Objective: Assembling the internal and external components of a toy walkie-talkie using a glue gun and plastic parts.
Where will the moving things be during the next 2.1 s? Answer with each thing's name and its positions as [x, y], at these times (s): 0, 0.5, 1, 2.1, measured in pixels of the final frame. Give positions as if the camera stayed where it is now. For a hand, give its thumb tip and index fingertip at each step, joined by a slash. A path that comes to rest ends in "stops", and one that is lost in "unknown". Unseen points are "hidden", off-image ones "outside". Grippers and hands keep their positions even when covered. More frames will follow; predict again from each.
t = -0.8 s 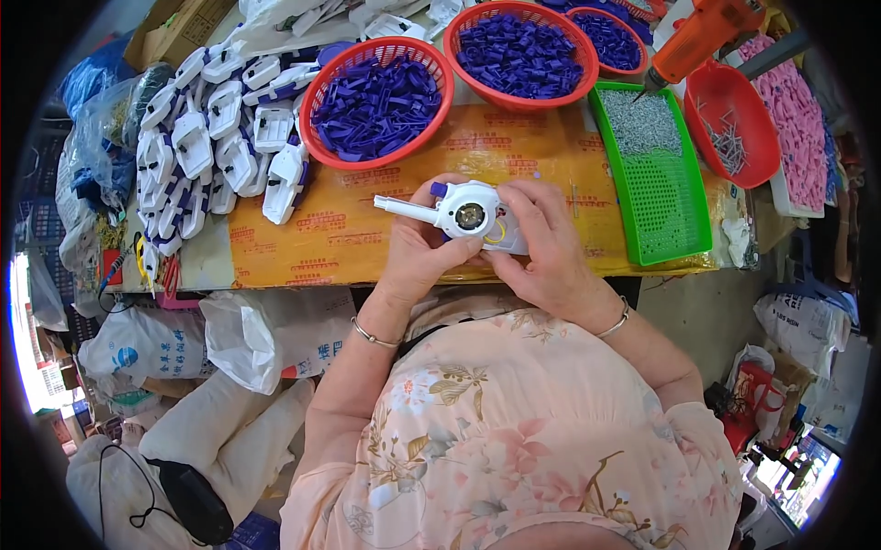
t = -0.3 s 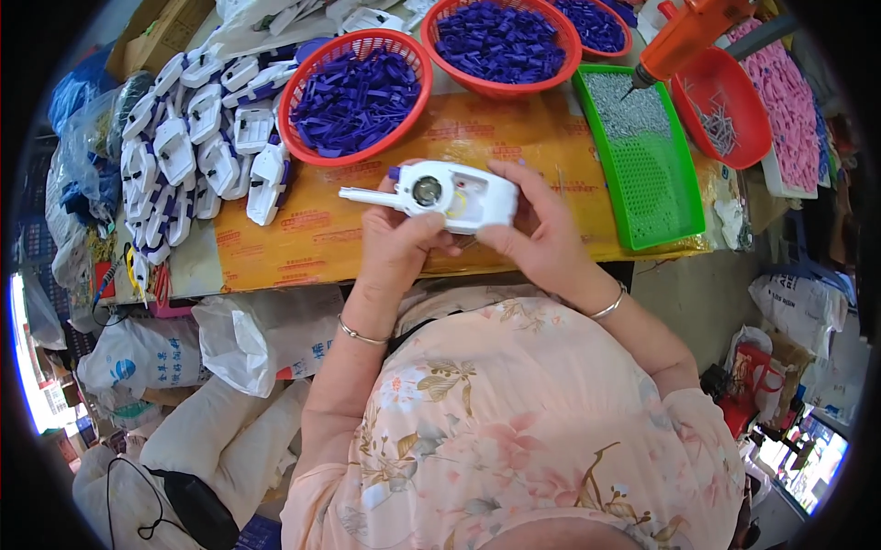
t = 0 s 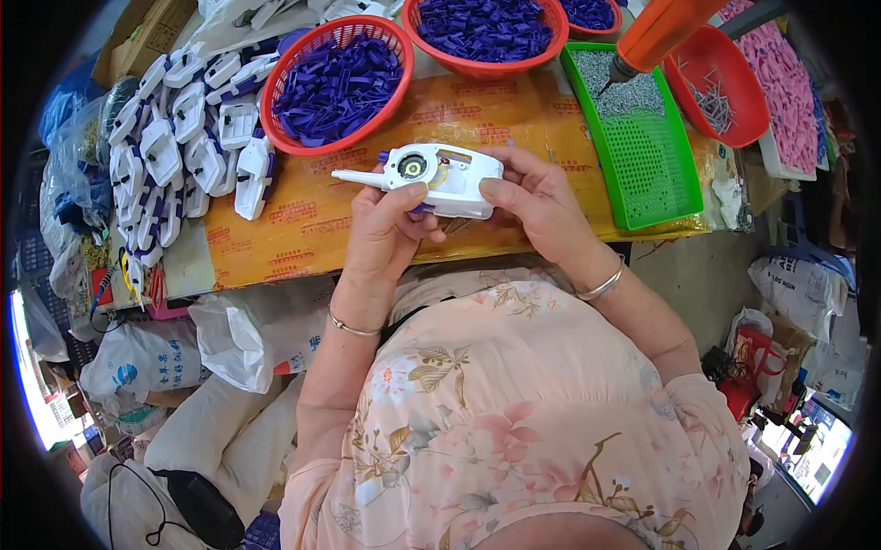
white and purple toy walkie-talkie: [434, 179] [433, 177] [440, 170] [447, 166]
right hand: [484, 186]/[472, 158] [472, 212]/[481, 158] [478, 202]/[488, 157] [477, 200]/[488, 150]

